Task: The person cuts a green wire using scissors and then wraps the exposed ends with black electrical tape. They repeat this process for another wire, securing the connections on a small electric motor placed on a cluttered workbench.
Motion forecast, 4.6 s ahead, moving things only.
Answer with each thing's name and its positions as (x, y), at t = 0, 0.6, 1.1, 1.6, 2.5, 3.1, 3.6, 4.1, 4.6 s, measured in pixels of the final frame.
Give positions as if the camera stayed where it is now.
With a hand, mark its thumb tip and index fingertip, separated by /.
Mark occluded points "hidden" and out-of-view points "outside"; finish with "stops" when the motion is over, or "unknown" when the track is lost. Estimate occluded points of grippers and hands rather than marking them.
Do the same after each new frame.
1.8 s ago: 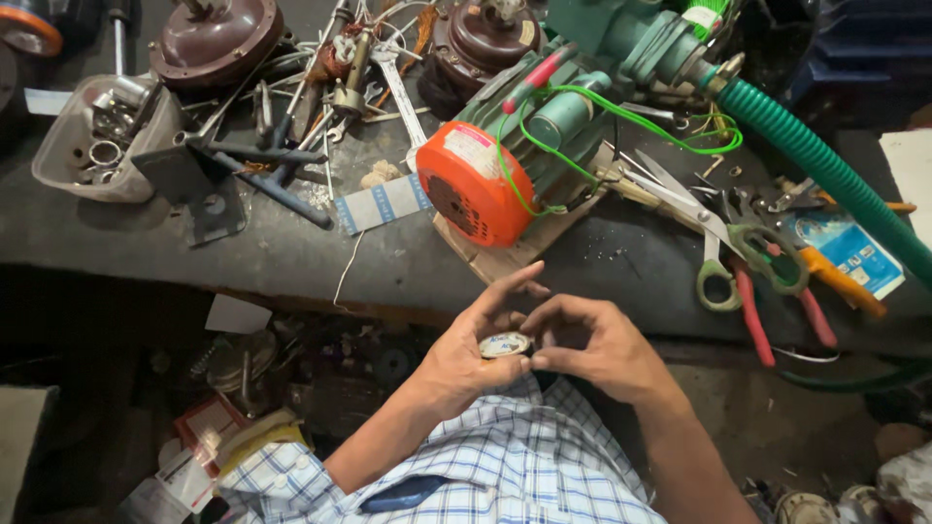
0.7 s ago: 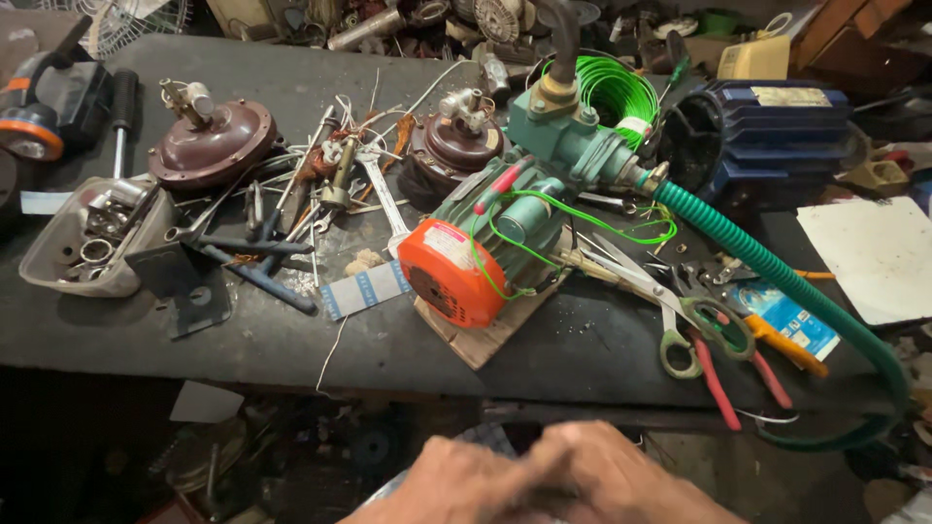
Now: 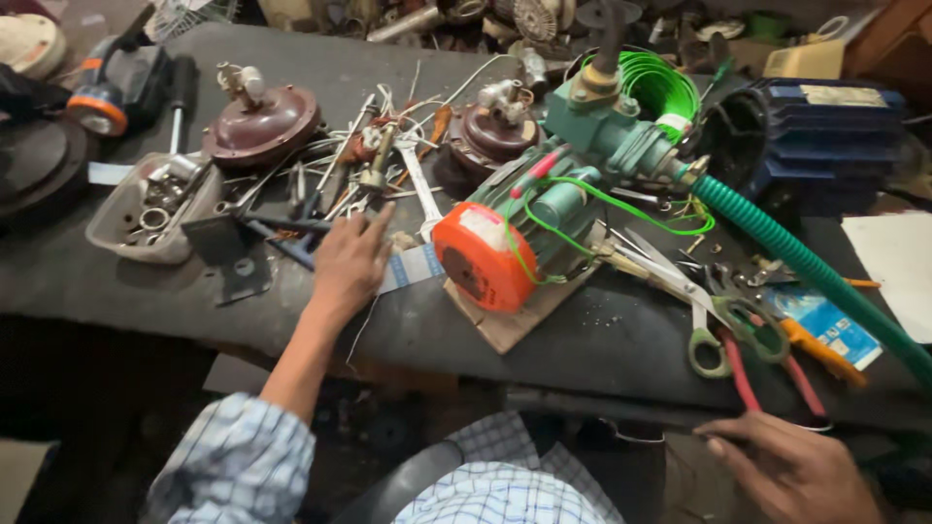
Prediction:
piece of black electrical tape: hidden (582, 378) (592, 381) (580, 274) (581, 267) stops
left hand: (390, 243)/(389, 204) (571, 389)/(578, 321) (584, 370)/(588, 310) (582, 290)/(565, 223) (571, 275)/(528, 219) (577, 272)/(519, 226) (583, 281)/(539, 234) (577, 272)/(524, 226) (574, 271)/(517, 227)
right hand: (720, 452)/(711, 432) (590, 387)/(601, 363) (605, 395)/(606, 381) (661, 317)/(633, 314) (587, 263)/(612, 242) (587, 265)/(618, 243) (584, 260)/(619, 240) (600, 274)/(630, 232) (578, 256)/(614, 215)

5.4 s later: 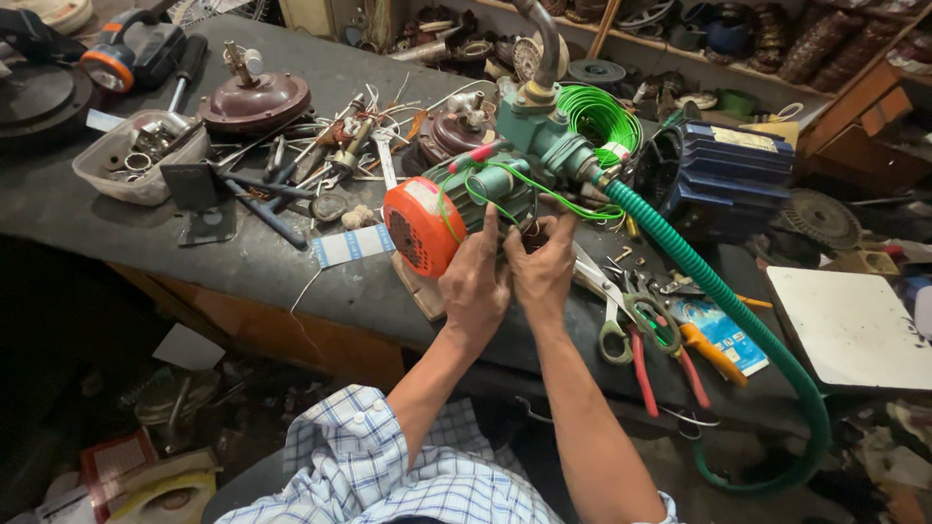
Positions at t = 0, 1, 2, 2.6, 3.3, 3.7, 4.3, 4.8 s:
left hand: (506, 252)/(488, 205) (516, 247)/(484, 192) (511, 243)/(486, 196) (511, 246)/(490, 202) (507, 244)/(492, 199) (505, 241)/(483, 198) (508, 243)/(479, 194) (503, 242)/(466, 189)
right hand: (512, 230)/(547, 204) (525, 247)/(542, 199) (520, 250)/(552, 201) (521, 249)/(548, 196) (509, 241)/(545, 182) (507, 247)/(545, 184) (525, 242)/(539, 199) (513, 243)/(543, 200)

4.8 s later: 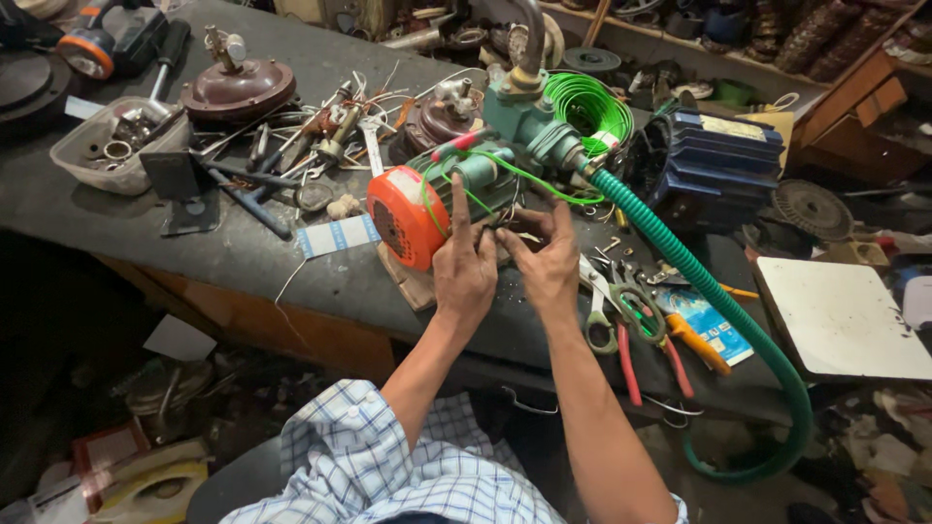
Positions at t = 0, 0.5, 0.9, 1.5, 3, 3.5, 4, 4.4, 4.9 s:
right hand: (499, 233)/(530, 189) (496, 233)/(521, 176) (495, 227)/(512, 182) (494, 232)/(524, 164) (515, 227)/(521, 181) (500, 232)/(520, 180) (503, 229)/(540, 186) (515, 237)/(537, 193) (517, 239)/(531, 202)

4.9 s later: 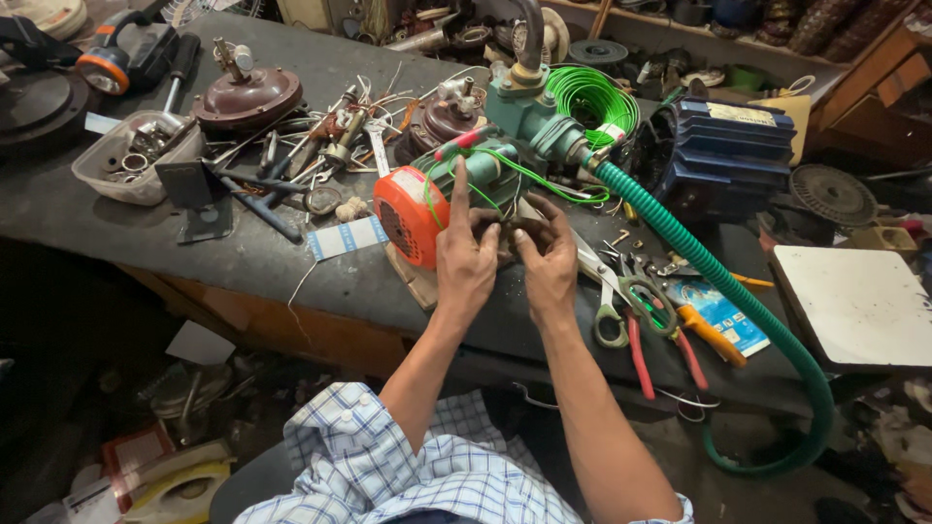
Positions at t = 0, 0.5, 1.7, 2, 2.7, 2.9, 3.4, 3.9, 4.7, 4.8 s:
short green motor wire: (485, 198) (492, 202) (475, 187) (473, 187) (469, 188) stops
left hand: (495, 228)/(453, 160) (494, 231)/(478, 154) (504, 229)/(484, 165) (503, 227)/(483, 165) (506, 230)/(476, 163) stops
right hand: (517, 234)/(530, 196) (518, 233)/(526, 203) (511, 220)/(511, 207) (512, 217)/(501, 211) (519, 215)/(505, 207) (519, 210)/(506, 206) (509, 204)/(500, 206) (504, 202)/(501, 215) (505, 202)/(495, 218) (506, 203)/(494, 211)

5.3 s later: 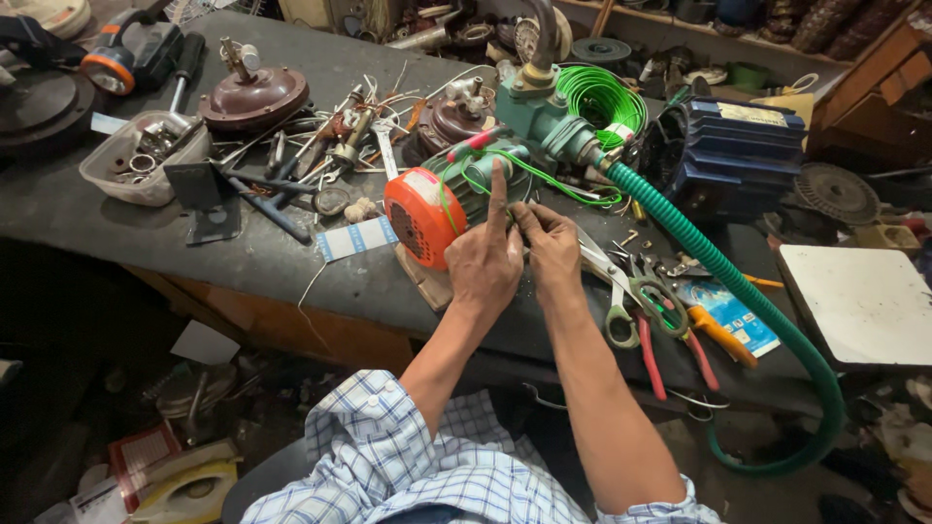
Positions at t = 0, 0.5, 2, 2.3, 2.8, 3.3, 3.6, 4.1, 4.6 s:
roll of black electrical tape: (332, 201) (332, 201) (332, 201) (332, 201) (332, 201) (331, 198) (335, 247) (452, 318) (456, 330)
short green motor wire: (479, 186) (476, 182) (499, 187) stops
left hand: (517, 230)/(490, 164) (515, 228)/(491, 166) (516, 247)/(520, 180) (512, 244)/(514, 181) (326, 203)/(284, 156) (331, 210)/(284, 155) (358, 266)/(306, 203) (430, 327)/(402, 258) (467, 346)/(448, 266)
right hand: (517, 207)/(507, 213) (524, 206)/(516, 205) (547, 220)/(535, 218) (534, 234)/(532, 217) (523, 284)/(523, 270) (519, 286)/(518, 270) (522, 286)/(520, 272) (465, 329)/(465, 297) (466, 354)/(466, 320)

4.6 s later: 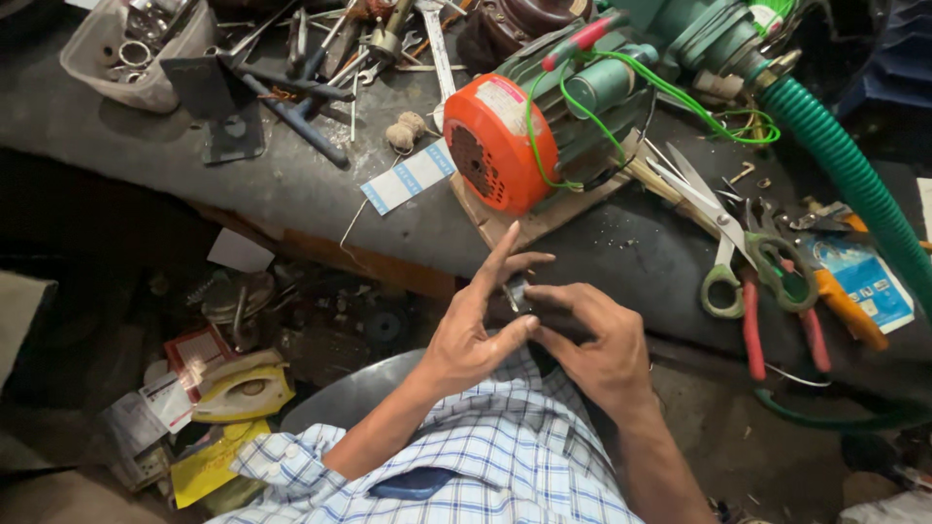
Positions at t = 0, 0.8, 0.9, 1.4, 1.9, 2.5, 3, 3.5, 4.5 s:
roll of black electrical tape: (517, 295) (531, 324) (532, 324) (530, 336) (531, 333) (530, 361) (533, 354) (534, 360) (525, 385)
left hand: (536, 325)/(514, 222) (543, 350)/(526, 233) (543, 353)/(527, 235) (543, 364)/(532, 242) (551, 356)/(542, 247) (553, 367)/(569, 274) (554, 373)/(563, 285) (539, 378)/(568, 273) (529, 409)/(565, 303)
right hand: (531, 328)/(532, 289) (555, 338)/(557, 321) (556, 340)/(561, 323) (563, 347)/(560, 327) (560, 334)/(564, 321) (563, 346)/(591, 302) (586, 356)/(619, 311) (629, 375)/(604, 316) (549, 421)/(552, 384)

